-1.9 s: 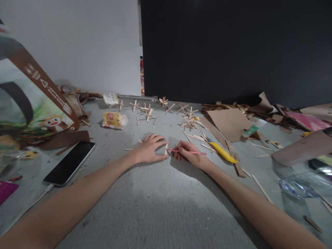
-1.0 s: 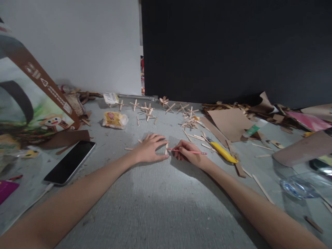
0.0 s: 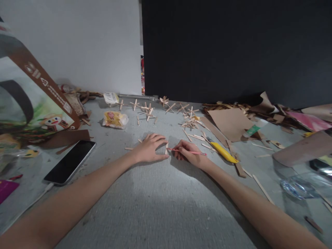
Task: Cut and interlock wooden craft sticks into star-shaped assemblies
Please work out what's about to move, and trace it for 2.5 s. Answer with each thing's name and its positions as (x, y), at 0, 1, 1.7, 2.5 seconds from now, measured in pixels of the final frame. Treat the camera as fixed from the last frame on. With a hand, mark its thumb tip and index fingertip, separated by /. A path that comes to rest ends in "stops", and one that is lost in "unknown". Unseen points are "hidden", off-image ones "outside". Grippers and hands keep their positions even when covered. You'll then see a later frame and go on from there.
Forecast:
left hand: (169, 157)/(169, 145) (168, 157)/(168, 146) (168, 157)/(169, 142) (165, 152)/(166, 135)
right hand: (174, 148)/(175, 152) (175, 147)/(175, 151) (177, 145)/(176, 148) (176, 149)/(173, 145)

